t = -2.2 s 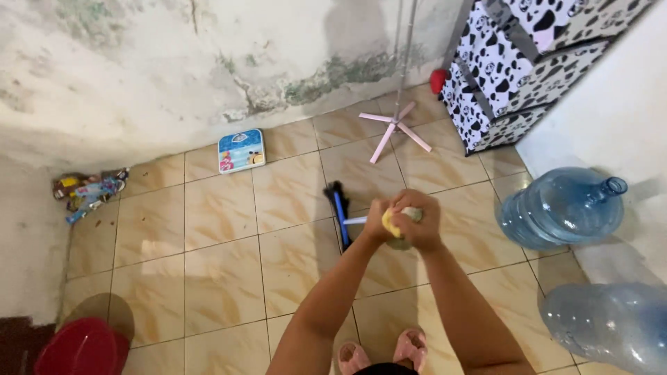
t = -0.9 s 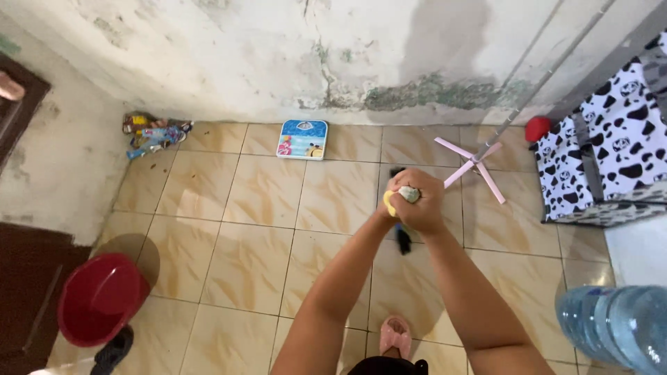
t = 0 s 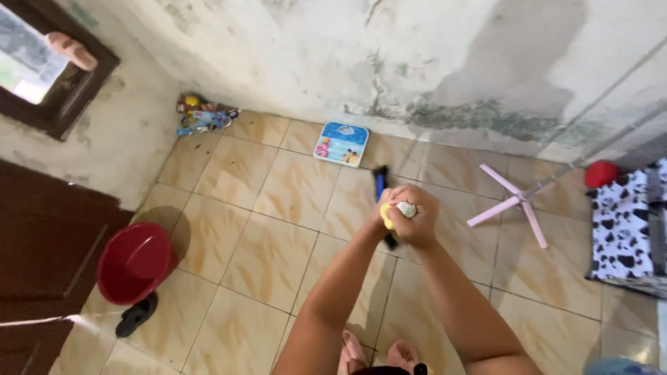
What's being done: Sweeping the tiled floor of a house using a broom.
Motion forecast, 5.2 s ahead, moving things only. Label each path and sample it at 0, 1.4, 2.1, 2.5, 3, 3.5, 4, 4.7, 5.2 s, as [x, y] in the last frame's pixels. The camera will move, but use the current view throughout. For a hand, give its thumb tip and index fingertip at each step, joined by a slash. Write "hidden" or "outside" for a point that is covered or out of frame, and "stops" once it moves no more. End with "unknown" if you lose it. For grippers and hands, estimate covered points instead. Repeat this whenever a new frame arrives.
blue broom with black bristles: [382, 193] [256, 172] [245, 180] [262, 316] [214, 366] outside [184, 339] outside outside
left hand: [413, 214]/[414, 199] [293, 145]/[289, 144] [276, 143]/[265, 142] [239, 203]/[218, 206] [218, 280]/[205, 286] [230, 311]/[218, 317] [197, 265]/[175, 271] [165, 373]/outside outside
right hand: [393, 209]/[394, 208] [258, 153]/[261, 151] [258, 155]/[262, 150] [212, 198]/[200, 212] [195, 309]/[192, 313] [212, 323]/[208, 329] [165, 298]/[158, 302] outside outside

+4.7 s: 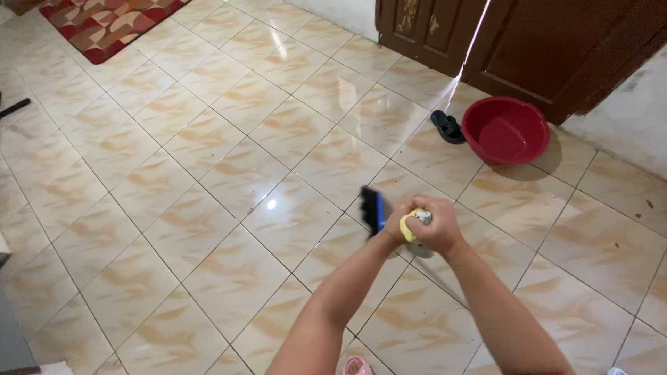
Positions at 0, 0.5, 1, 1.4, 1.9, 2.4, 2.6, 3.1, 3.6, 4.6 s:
blue broom with black bristles: [377, 214] [285, 222] [381, 145] [321, 169] [344, 132] [285, 140] [334, 128] [343, 82] [328, 71] [386, 76]
left hand: [432, 230]/[429, 211] [373, 208]/[369, 196] [423, 155]/[415, 132] [393, 160]/[390, 150] [387, 146]/[387, 127] [360, 143]/[358, 137] [402, 130]/[401, 119] [402, 101]/[406, 91] [379, 99]/[384, 89] [419, 114]/[425, 106]
right hand: [410, 219]/[409, 212] [370, 189]/[365, 185] [403, 129]/[401, 128] [386, 134]/[383, 132] [364, 112]/[364, 111] [357, 125]/[354, 124] [393, 101]/[391, 102] [396, 57]/[396, 52] [373, 56]/[373, 56] [411, 65]/[413, 61]

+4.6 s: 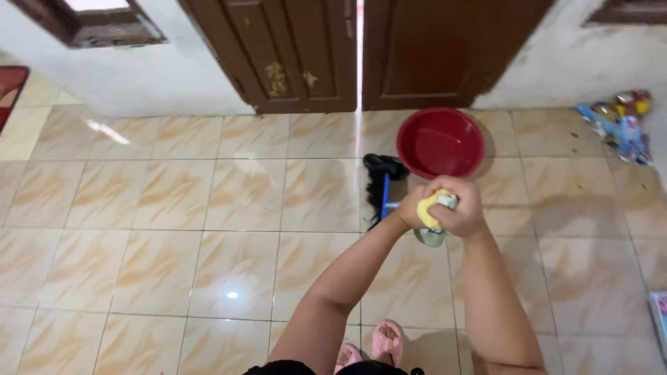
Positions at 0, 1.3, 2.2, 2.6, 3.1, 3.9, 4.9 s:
blue broom with black bristles: [385, 204] [487, 267] [561, 255] [655, 258] outside outside outside
left hand: [444, 222]/[442, 206] [602, 273]/[591, 254] [644, 270]/[638, 257] [666, 321]/outside outside outside outside
right hand: [434, 205]/[431, 196] [616, 269]/[614, 263] outside outside outside outside outside

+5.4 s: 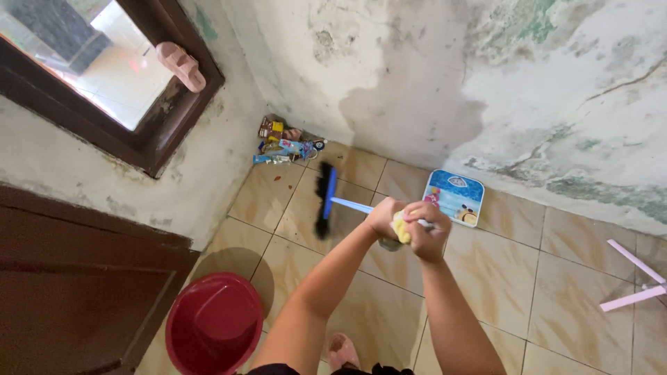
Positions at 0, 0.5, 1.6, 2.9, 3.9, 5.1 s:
blue broom with black bristles: [331, 200] [384, 182] [244, 235] [262, 169] [300, 224] [328, 300]
left hand: [416, 236]/[412, 220] [423, 215]/[421, 209] [306, 193]/[298, 185] [315, 144]/[305, 138] [340, 150]/[325, 146] [348, 199]/[334, 198]
right hand: [419, 220]/[416, 219] [403, 210]/[401, 208] [282, 209]/[280, 208] [294, 139]/[292, 140] [320, 146]/[315, 149] [337, 202]/[336, 209]

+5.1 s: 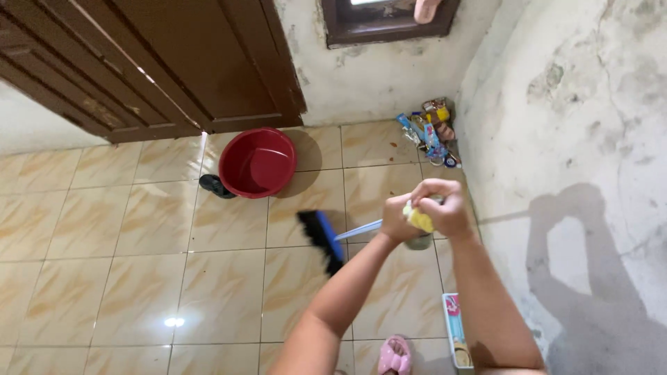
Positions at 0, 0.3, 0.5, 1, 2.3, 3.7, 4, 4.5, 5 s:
blue broom with black bristles: [332, 239] [391, 191] [321, 240] [265, 241] [185, 225] outside outside outside outside
left hand: [432, 218]/[425, 206] [437, 215]/[431, 203] [417, 221]/[410, 202] [337, 200]/[329, 186] [249, 196]/[241, 185] outside outside outside outside
right hand: [423, 204]/[416, 206] [412, 214]/[411, 212] [395, 210]/[390, 207] [304, 187]/[302, 189] [181, 193]/[180, 196] outside outside outside outside

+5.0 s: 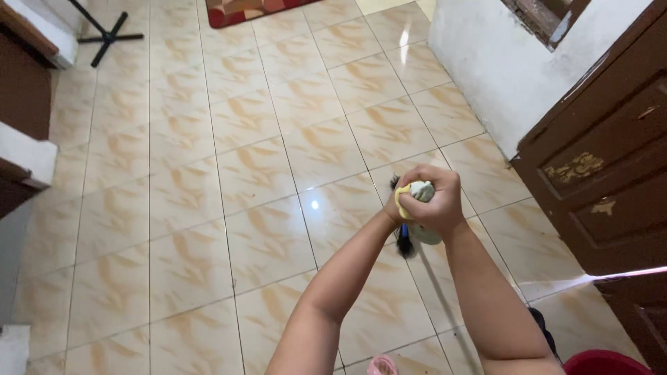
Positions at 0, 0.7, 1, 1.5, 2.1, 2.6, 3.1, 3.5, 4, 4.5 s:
blue broom with black bristles: [404, 231] [343, 188] [370, 158] [297, 155] [291, 116] [356, 78] [294, 53] [359, 24] outside outside
left hand: [433, 205]/[430, 179] [412, 186]/[411, 167] [416, 173]/[413, 159] [378, 147]/[376, 136] [361, 128]/[363, 115] [399, 93]/[399, 87] [354, 67]/[353, 59] [378, 43]/[380, 41] [343, 8]/[342, 5] outside
right hand: [407, 192]/[406, 186] [398, 158]/[396, 155] [394, 142]/[392, 138] [372, 124]/[368, 122] [353, 102]/[351, 96] [384, 57]/[383, 55] [349, 42]/[347, 40] [359, 3]/[360, 1] outside outside

